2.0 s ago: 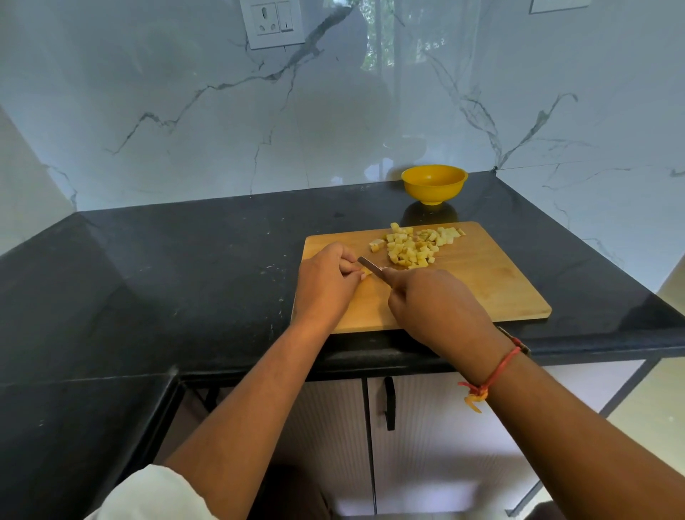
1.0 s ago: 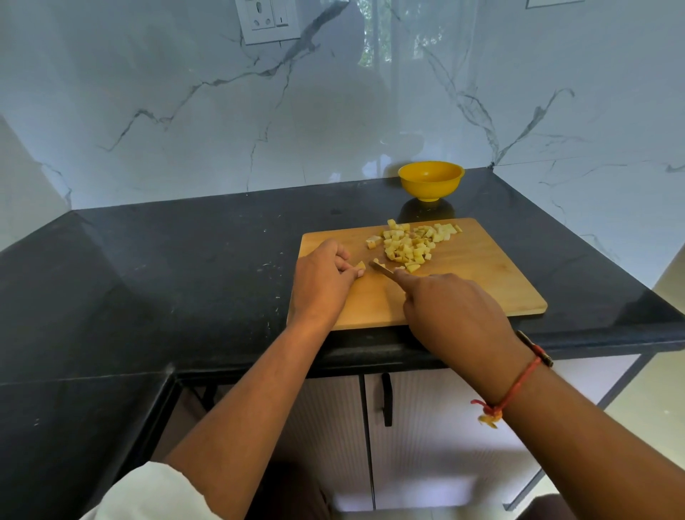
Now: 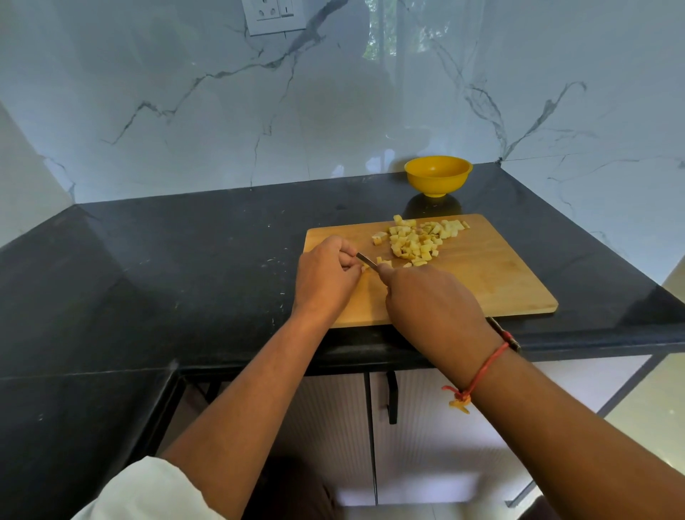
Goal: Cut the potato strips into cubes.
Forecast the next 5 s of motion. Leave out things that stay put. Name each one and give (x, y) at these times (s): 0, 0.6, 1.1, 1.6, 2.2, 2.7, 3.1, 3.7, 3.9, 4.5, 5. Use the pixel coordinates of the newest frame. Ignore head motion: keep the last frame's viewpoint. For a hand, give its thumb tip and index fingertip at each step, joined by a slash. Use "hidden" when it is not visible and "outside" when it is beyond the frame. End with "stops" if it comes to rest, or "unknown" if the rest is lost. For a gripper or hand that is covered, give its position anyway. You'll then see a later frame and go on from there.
small kitchen knife: (370, 264) (388, 272) (377, 269) (370, 268) (389, 266) (412, 232) (414, 236) (397, 240) (392, 242) stops
potato strip: hidden hidden hidden hidden hidden hidden hidden hidden (328, 269) (333, 254) (334, 241)
left hand: (361, 263)/(357, 254) (364, 261)/(356, 254) (362, 261)/(358, 253) (361, 261)/(356, 256) (356, 259)/(355, 250) (385, 269)/(370, 247) (403, 260)/(392, 247) (351, 239)/(353, 231) (338, 245)/(332, 243) (336, 253)/(333, 247) (332, 238)/(330, 233)
right hand: (397, 288)/(374, 256) (417, 294)/(390, 257) (394, 279)/(377, 249) (392, 288)/(371, 255) (412, 280)/(392, 246) (422, 247)/(416, 226) (424, 248)/(419, 229) (413, 254)/(402, 232) (409, 257)/(399, 235) stops

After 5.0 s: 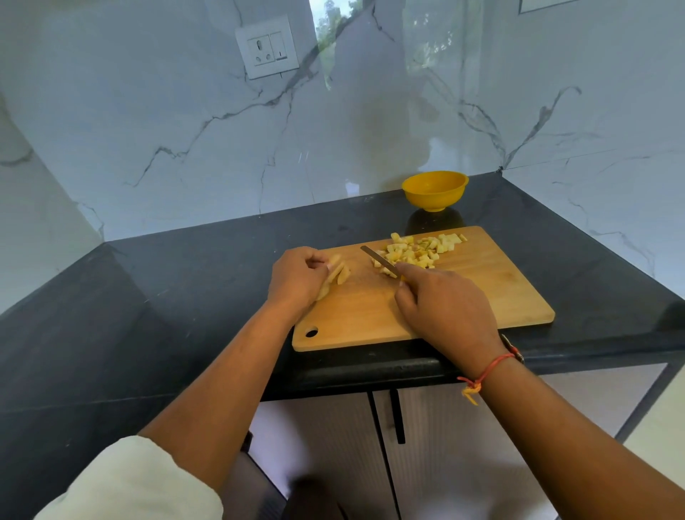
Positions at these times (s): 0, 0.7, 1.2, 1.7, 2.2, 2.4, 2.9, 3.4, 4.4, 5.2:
small kitchen knife: (383, 262) (387, 282) (380, 287) (388, 294) (379, 286) (373, 287) (371, 289) (392, 285) (378, 293) (368, 289)
potato strip: (332, 264) (369, 285) (368, 285) (366, 285) (365, 285) (364, 287) (361, 287) (364, 285) (362, 284) (358, 289)
left hand: (330, 261)/(328, 256) (366, 281)/(369, 279) (366, 283)/(368, 280) (367, 282)/(367, 279) (362, 284)/(364, 279) (360, 283)/(365, 279) (360, 282)/(363, 280) stops
right hand: (400, 276)/(393, 258) (402, 290)/(391, 266) (395, 298)/(386, 281) (406, 309)/(403, 305) (388, 291)/(395, 302) (382, 292)/(387, 303) (390, 305)/(386, 302) (406, 291)/(398, 283) (395, 310)/(387, 300) (376, 297)/(373, 292)

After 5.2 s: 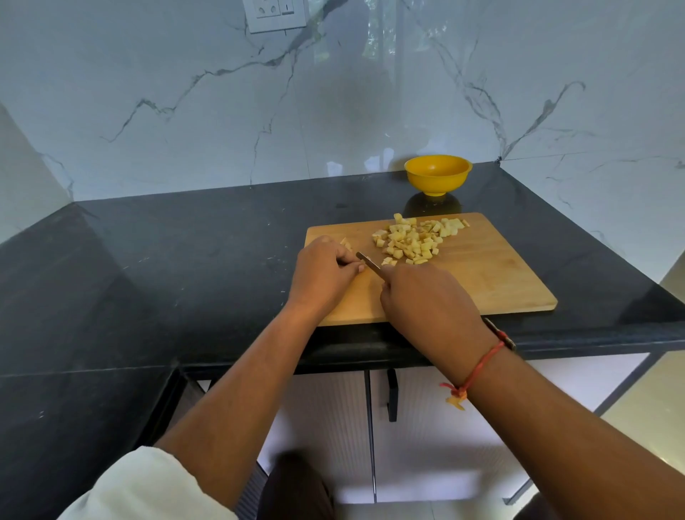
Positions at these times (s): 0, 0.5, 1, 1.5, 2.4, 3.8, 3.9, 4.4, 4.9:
small kitchen knife: (374, 267) (388, 274) (369, 268) (373, 274) (402, 236) (387, 244) stops
potato strip: hidden hidden hidden hidden hidden (350, 241) (348, 238) (337, 237) (346, 236)
left hand: (361, 261)/(362, 261) (361, 259)/(361, 260) (355, 261)/(358, 262) (356, 260)/(358, 262) (396, 259)/(392, 253) (352, 244)/(347, 240) (351, 244)/(346, 237) (337, 238)/(342, 230) (347, 237)/(349, 235)
right hand: (382, 276)/(377, 271) (403, 284)/(388, 259) (380, 276)/(371, 266) (387, 287)/(380, 285) (414, 249)/(411, 238) (400, 255)/(395, 249) stops

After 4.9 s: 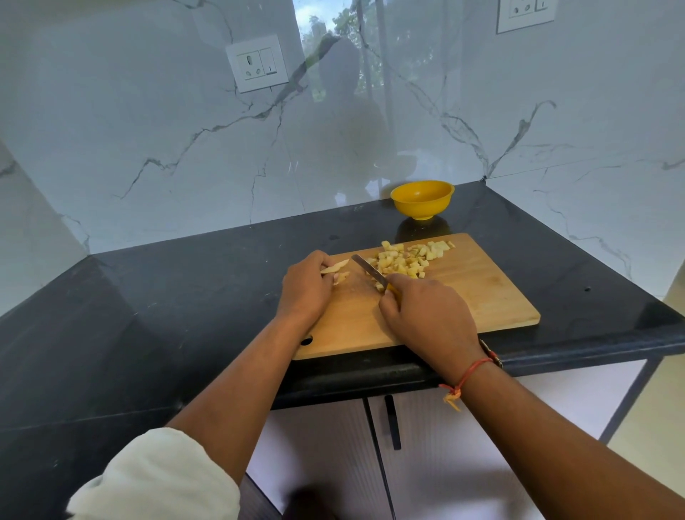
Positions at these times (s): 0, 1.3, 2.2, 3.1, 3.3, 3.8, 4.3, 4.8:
small kitchen knife: (372, 272) (366, 294) (379, 292) (365, 296) (370, 300) (363, 297) stops
potato strip: (335, 268) (356, 294) (355, 294) (353, 295) stops
left hand: (336, 269)/(338, 267) (352, 289)/(356, 287) (355, 288)/(354, 285) (351, 290)/(350, 287) (351, 289)/(351, 287) (348, 290)/(348, 286) (348, 290)/(349, 290) (342, 290)/(345, 289)
right hand: (383, 283)/(382, 278) (378, 300)/(379, 307) (393, 303)/(384, 286) (375, 305)/(370, 299) (388, 311)/(373, 298) (376, 303)/(364, 285) (371, 307)/(361, 296) (374, 303)/(362, 286)

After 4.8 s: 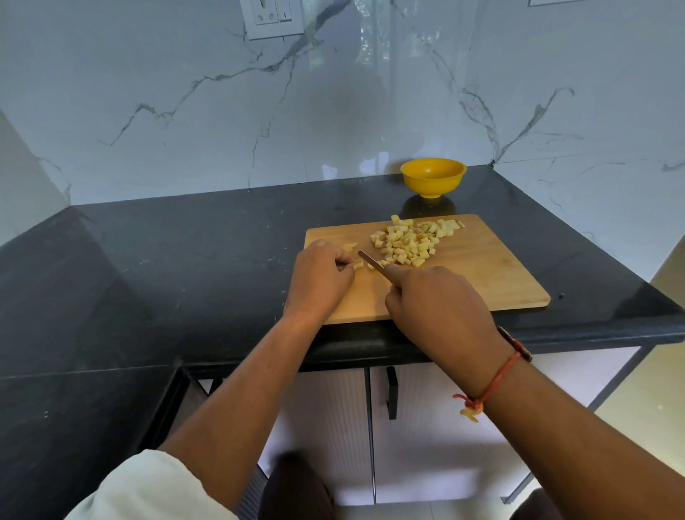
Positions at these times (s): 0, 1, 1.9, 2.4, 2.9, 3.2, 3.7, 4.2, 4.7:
small kitchen knife: (376, 265) (376, 269) (366, 275) (386, 239) (396, 234) (386, 239) stops
potato strip: hidden hidden hidden hidden hidden (338, 253) (327, 261) (347, 269) (356, 256)
left hand: (352, 259)/(355, 259) (349, 263)/(352, 264) (347, 259)/(351, 260) (372, 265)/(357, 252) (388, 250)/(384, 242) (335, 235)/(337, 234) (332, 267)/(325, 261) (345, 270)/(343, 265) (358, 255)/(356, 252)
right hand: (390, 274)/(376, 256) (387, 278)/(374, 258) (382, 289)/(371, 282) (397, 254)/(389, 234) (404, 250)/(399, 232) (399, 252)/(391, 234) (396, 255)/(388, 235) stops

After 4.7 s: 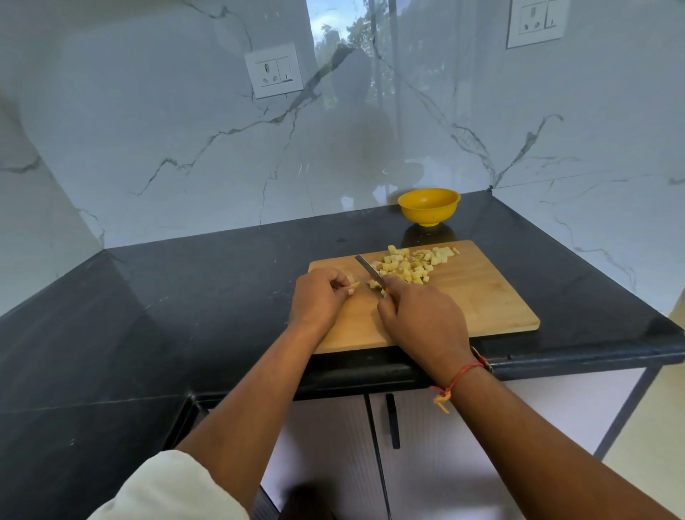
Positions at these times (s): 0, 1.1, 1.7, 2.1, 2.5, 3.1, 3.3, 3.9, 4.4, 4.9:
small kitchen knife: (372, 272) (372, 299) (379, 304) (367, 298) (364, 298) (367, 295) (359, 300) (363, 305) (369, 307) (363, 303)
left hand: (353, 286)/(352, 283) (357, 294)/(360, 292) (358, 292)/(357, 289) (354, 293)/(354, 287) (354, 292)/(354, 290) (350, 295)/(352, 294) (349, 295)/(351, 295) stops
right hand: (382, 287)/(378, 269) (380, 307)/(375, 303) (399, 314)/(383, 289) (380, 305)/(370, 291) (376, 313)/(369, 303) (382, 307)/(369, 288) (372, 310)/(364, 300) (380, 320)/(372, 313) (389, 317)/(377, 307) (381, 312)/(369, 300)

